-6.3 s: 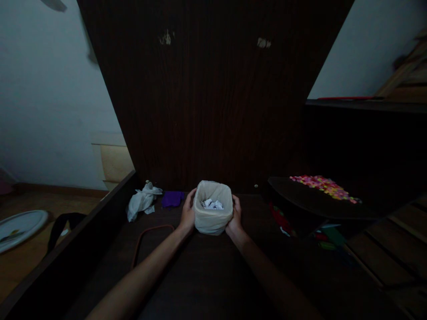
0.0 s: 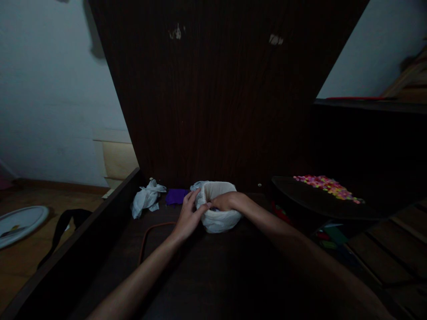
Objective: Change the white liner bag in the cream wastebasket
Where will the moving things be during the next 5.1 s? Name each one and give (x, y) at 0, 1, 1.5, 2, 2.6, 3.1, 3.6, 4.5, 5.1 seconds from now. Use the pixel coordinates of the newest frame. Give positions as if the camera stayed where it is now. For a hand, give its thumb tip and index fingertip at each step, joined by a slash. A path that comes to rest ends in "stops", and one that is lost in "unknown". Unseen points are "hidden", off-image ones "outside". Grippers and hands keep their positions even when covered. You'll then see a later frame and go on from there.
brown square rim ring: (159, 244) (159, 244) (159, 244) (159, 244) (160, 247) (177, 220) (219, 199) stops
left hand: (207, 203)/(201, 189) (206, 202)/(203, 190) (201, 206)/(200, 194) (191, 223)/(189, 204) (153, 275)/(160, 225) (174, 250)/(172, 197) (214, 228)/(213, 175) (219, 209)/(215, 179) (219, 209)/(213, 180)
right hand: (210, 215)/(212, 211) (227, 200)/(214, 203) (228, 220)/(234, 189) (232, 227)/(241, 196) (245, 231)/(250, 199) (231, 247)/(235, 194) (235, 229)/(233, 172) (238, 218)/(232, 177) (238, 216)/(232, 177)

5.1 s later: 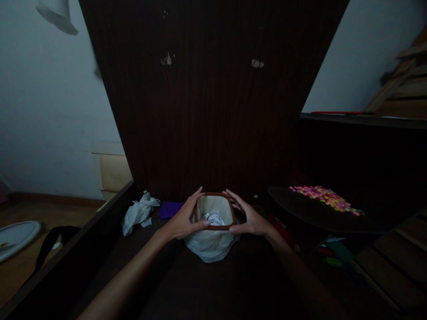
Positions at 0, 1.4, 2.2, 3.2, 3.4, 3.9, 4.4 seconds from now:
cream wastebasket: (213, 227) (213, 227) (213, 227) (214, 229) (213, 221) (211, 206) (210, 204)
white liner bag: (212, 239) (212, 239) (212, 239) (212, 239) (211, 231) (210, 215) (209, 211)
brown square rim ring: (214, 211) (214, 211) (214, 212) (211, 192) stops
left hand: (210, 224)/(206, 193) (210, 224)/(204, 193) (209, 223)/(204, 196) (209, 272)/(195, 215) (201, 246)/(203, 219) (199, 220)/(205, 208) (200, 208)/(202, 197)
right hand: (230, 232)/(225, 189) (231, 231)/(223, 193) (227, 230)/(222, 195) (220, 260)/(219, 221) (219, 234)/(215, 225) (217, 212)/(215, 210) (217, 205)/(217, 201)

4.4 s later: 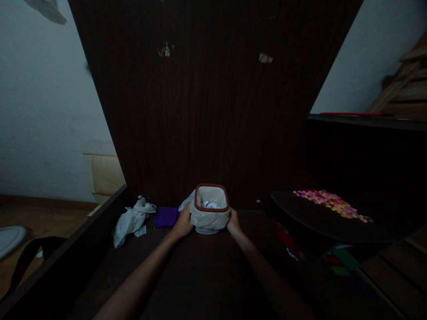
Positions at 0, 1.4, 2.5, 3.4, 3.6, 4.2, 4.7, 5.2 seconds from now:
left hand: (200, 215)/(201, 203) (192, 284)/(201, 258) (188, 299)/(199, 266) stops
right hand: (218, 212)/(217, 207) (213, 278)/(205, 257) (219, 292)/(209, 268) stops

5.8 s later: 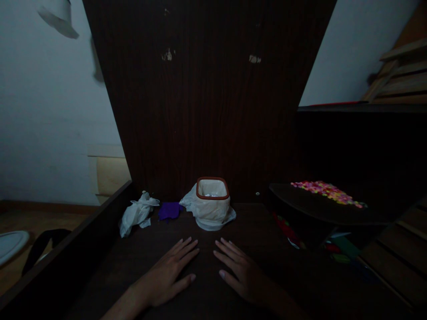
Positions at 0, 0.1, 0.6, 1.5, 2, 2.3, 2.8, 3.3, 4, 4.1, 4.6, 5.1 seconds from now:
cream wastebasket: (213, 202) (213, 202) (213, 202) (213, 202) (213, 202) (213, 202) (211, 203) (211, 208) (212, 233) (212, 236) (210, 240) (210, 240)
white liner bag: (211, 210) (211, 210) (211, 210) (211, 210) (211, 210) (211, 210) (211, 210) (207, 215) (210, 246) (211, 249) (209, 262) (209, 260)
brown square rim ring: (213, 188) (213, 188) (213, 188) (213, 188) (213, 188) (213, 188) (212, 189) (213, 192) (213, 217) (213, 219) (210, 224) (210, 224)
right hand: (221, 274)/(212, 253) (221, 275)/(212, 254) (221, 275)/(212, 253) (221, 275)/(212, 253) (222, 257)/(213, 249) (220, 221)/(213, 216) (212, 201)/(208, 198) (213, 205)/(208, 205) (216, 240)/(209, 239) (215, 243)/(209, 242) (214, 249)/(207, 248) (214, 248)/(208, 237)

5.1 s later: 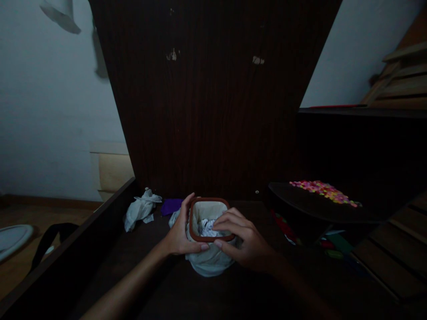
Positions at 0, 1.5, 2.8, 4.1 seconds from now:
left hand: (208, 248)/(195, 194) (213, 260)/(203, 211) (212, 261)/(204, 215) (213, 260)/(205, 215)
right hand: (216, 242)/(211, 232) (219, 254)/(216, 203) (218, 246)/(216, 204) (216, 249)/(213, 203)

